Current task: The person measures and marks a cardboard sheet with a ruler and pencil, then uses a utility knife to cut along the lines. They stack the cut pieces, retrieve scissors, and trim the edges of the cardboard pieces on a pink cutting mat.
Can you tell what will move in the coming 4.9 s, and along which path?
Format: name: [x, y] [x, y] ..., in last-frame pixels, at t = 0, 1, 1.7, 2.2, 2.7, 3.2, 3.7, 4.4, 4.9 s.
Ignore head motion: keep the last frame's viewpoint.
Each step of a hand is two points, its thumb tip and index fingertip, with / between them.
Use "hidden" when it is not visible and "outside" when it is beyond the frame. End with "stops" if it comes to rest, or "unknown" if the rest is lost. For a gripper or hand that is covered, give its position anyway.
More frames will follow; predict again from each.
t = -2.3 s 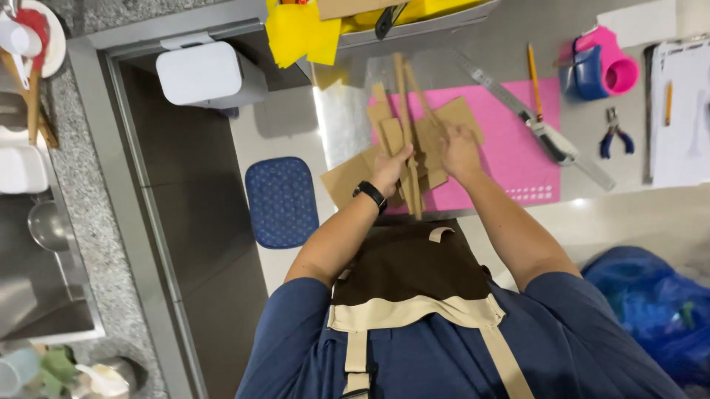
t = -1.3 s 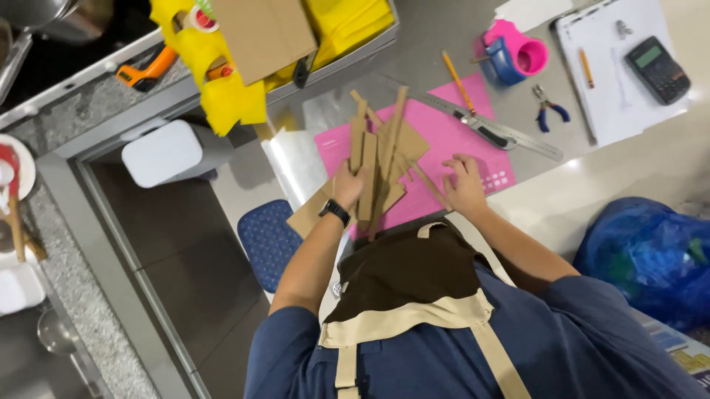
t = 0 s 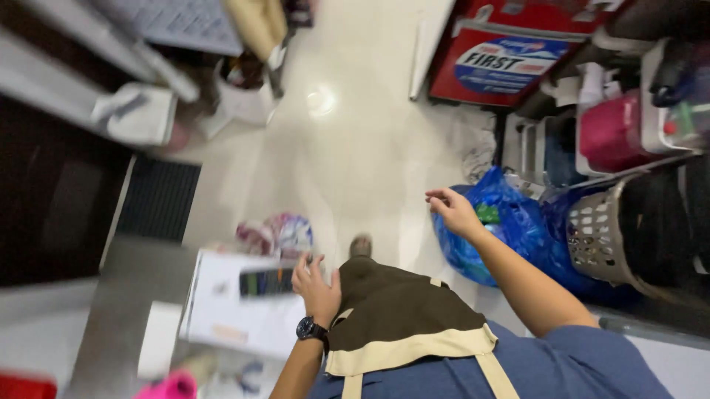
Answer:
orange-handled scissors: hidden hidden hidden hidden [441, 316] [269, 379] outside outside outside
left hand: [335, 271]/[320, 258] outside outside unknown
right hand: [430, 201]/[425, 194] [524, 71]/[526, 74] [380, 135]/[375, 142] [471, 124]/[481, 126] [428, 303]/[440, 317] [298, 384]/[286, 381] outside outside outside

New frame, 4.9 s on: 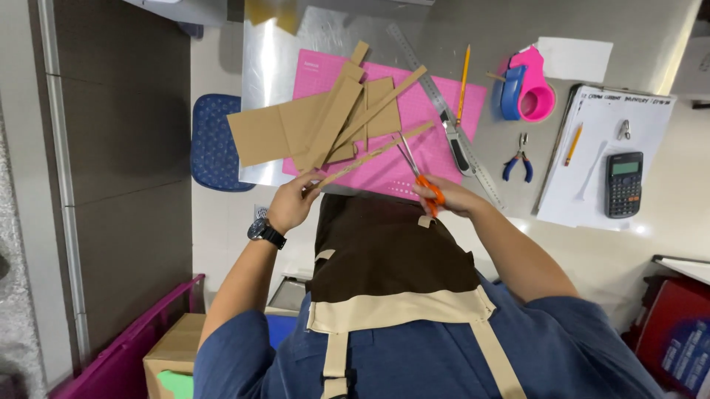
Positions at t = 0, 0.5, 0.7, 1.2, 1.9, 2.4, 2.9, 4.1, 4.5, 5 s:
orange-handled scissors: [420, 177] [428, 188] [417, 198] [417, 195] [474, 189] [410, 166] [372, 166] [337, 139] [328, 124] [376, 142]
long thin cardboard strip: [372, 155] [358, 167] [380, 178] [372, 163] [304, 90] [254, 37] stops
wide cardboard strip: [332, 124] [332, 124] [332, 124] [332, 124] [332, 124] [335, 103] [340, 105] [332, 112] [301, 118] [271, 33]
left hand: [320, 189]/[326, 176] [337, 188]/[342, 175] [363, 184]/[361, 169] [370, 166]/[362, 161] [345, 106]/[335, 94] [337, 134]/[303, 106] [315, 124]/[317, 131] [309, 133]/[313, 141] [295, 120]/[302, 127] [286, 48]/[266, 31]
right hand: [411, 188]/[414, 191] [416, 201]/[419, 198] [407, 210]/[414, 210] [412, 207]/[414, 206] [454, 199]/[459, 195] [390, 178]/[401, 169] [358, 182]/[366, 171] [320, 153]/[335, 147] [317, 148]/[332, 139] [356, 155]/[369, 149]

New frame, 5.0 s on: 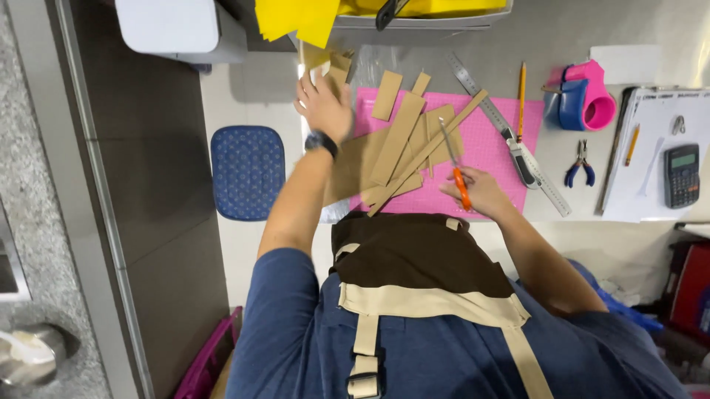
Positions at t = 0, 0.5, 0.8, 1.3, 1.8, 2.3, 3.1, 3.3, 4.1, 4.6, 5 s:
orange-handled scissors: [457, 172] [443, 191] [433, 181] [419, 173] [439, 168] [481, 173] [483, 173] [453, 176] [405, 133] [499, 188] [471, 182]
long thin cardboard strip: [428, 152] [428, 152] [428, 152] [428, 152] [428, 152] [428, 152] [428, 152] [428, 152] [428, 152] [447, 130] [437, 138]
wide cardboard strip: [397, 137] [406, 130] [413, 144] [405, 143] [335, 88] [339, 91] hidden hidden hidden hidden hidden
narrow cardboard strip: [420, 85] [420, 85] [420, 85] [420, 85] [420, 85] [420, 85] [383, 99] [393, 97] [352, 86] hidden hidden
left hand: [349, 90]/[326, 75] [381, 156]/[375, 153] [388, 164]/[387, 169] [384, 165]/[380, 174] [342, 93]/[329, 92] [411, 95]/[388, 79] [385, 137]/[360, 129] [383, 138]/[366, 136] [344, 108]/[327, 105] [408, 183]/[394, 175] [395, 179]/[382, 179]
right hand: [440, 189]/[447, 179] [433, 209]/[434, 200] [421, 195]/[425, 188] [409, 194]/[416, 184] [423, 189]/[429, 175] [463, 186]/[471, 180] [467, 189]/[476, 180] [442, 188]/[444, 185] [394, 150]/[403, 147] [483, 199]/[487, 196] [462, 191]/[465, 195]

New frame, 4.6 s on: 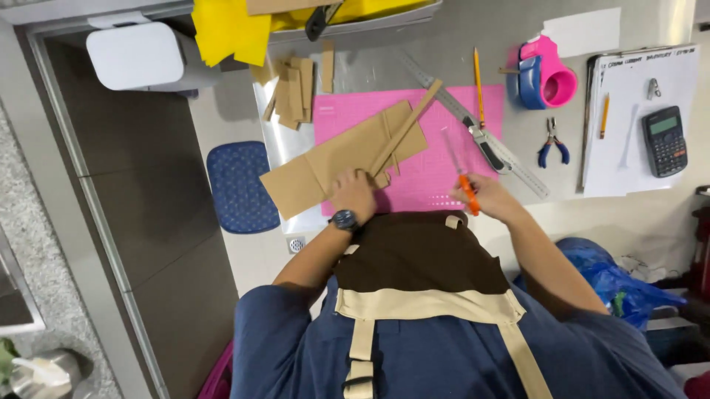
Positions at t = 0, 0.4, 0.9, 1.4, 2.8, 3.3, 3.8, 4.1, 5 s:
orange-handled scissors: [464, 181] [435, 177] [350, 137] [345, 124] [328, 129] [403, 133] [440, 172] [441, 171] [459, 167]
large creased cardboard sheet: [344, 157] [344, 157] [344, 157] [344, 157] [344, 157] [344, 157] [344, 157] [344, 157] [228, 176]
long thin cardboard strip: [404, 129] [399, 145] [297, 146] [265, 158] [266, 126] hidden hidden hidden hidden
left hand: [377, 185]/[364, 178] [364, 182]/[352, 184] [303, 185]/[298, 191] [285, 169]/[288, 174] [299, 131]/[282, 131] [304, 107]/[288, 104] [377, 154]/[371, 149] [326, 140]/[301, 121] [264, 218]/[259, 212]
right hand: [447, 194]/[455, 189] [425, 188]/[433, 191] [338, 153]/[356, 146] [338, 148]/[352, 139] [325, 151]/[334, 139] [391, 151]/[399, 147] [425, 190]/[433, 177] [430, 196]/[440, 176] [447, 190]/[452, 168]

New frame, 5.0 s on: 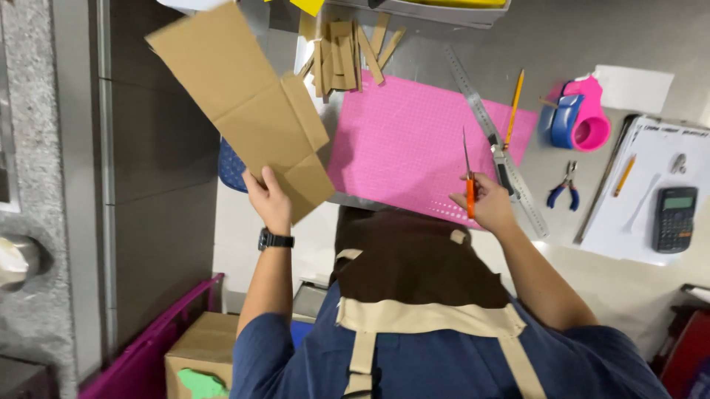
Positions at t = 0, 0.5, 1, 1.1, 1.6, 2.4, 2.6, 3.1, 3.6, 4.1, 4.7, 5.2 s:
orange-handled scissors: [469, 181] [473, 184] [440, 163] stops
large creased cardboard sheet: [246, 113] [403, 149] [392, 154] stops
small cardboard sliver: hidden hidden hidden [557, 97] [520, 81] [346, 75] stops
short cardboard scrap: hidden hidden hidden hidden hidden [310, 110] [310, 110] [344, 130] hidden hidden [296, 104] hidden
left hand: [268, 168]/[264, 161] [371, 155]/[369, 138] [312, 163]/[313, 144] [287, 168]/[289, 150] [245, 190]/[244, 182] [179, 138]/[176, 128] [212, 107]/[210, 97] [256, 67]/[257, 65] [206, 12]/[217, 25] [208, 23]/[223, 35] [240, 68]/[245, 69] [265, 65]/[273, 62]
right hand: [451, 199]/[462, 180] [450, 193]/[467, 180] [530, 125]/[539, 107] [546, 114]/[552, 92] [511, 83]/[515, 72] [279, 107]/[276, 101] [290, 141]/[293, 138] [342, 137]/[349, 139] [331, 118]/[330, 120] [309, 132]/[313, 125] [298, 122]/[302, 116] [268, 92]/[300, 90]

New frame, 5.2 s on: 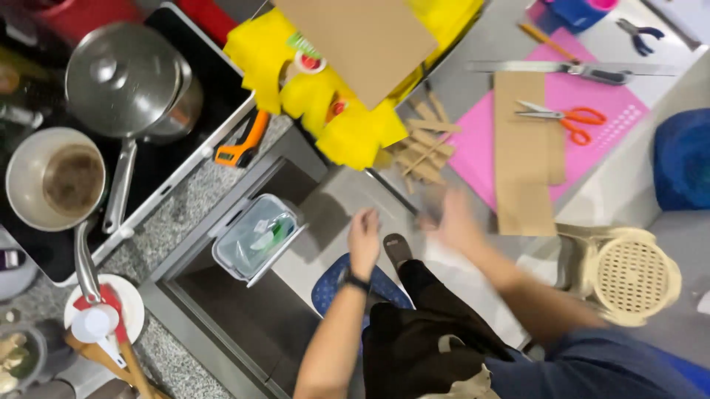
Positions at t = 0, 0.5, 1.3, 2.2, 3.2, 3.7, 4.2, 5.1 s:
bunch of cardboard scraps: [424, 146] [417, 128] [474, 113] [291, 238] [272, 232] [253, 248] [251, 237] [251, 237]
left hand: [373, 215]/[368, 210] [421, 126]/[406, 129] [402, 161]/[403, 154] [264, 253]/[259, 248] [239, 268]/[213, 242] [243, 269]/[212, 251] [248, 258]/[222, 252] [244, 257]/[220, 243]
right hand: [413, 221]/[428, 192] [426, 149]/[432, 110] [470, 126]/[471, 113] [275, 245]/[269, 232] [246, 219]/[257, 227] [235, 254]/[241, 251] [263, 237]/[246, 237] [259, 248]/[254, 249]

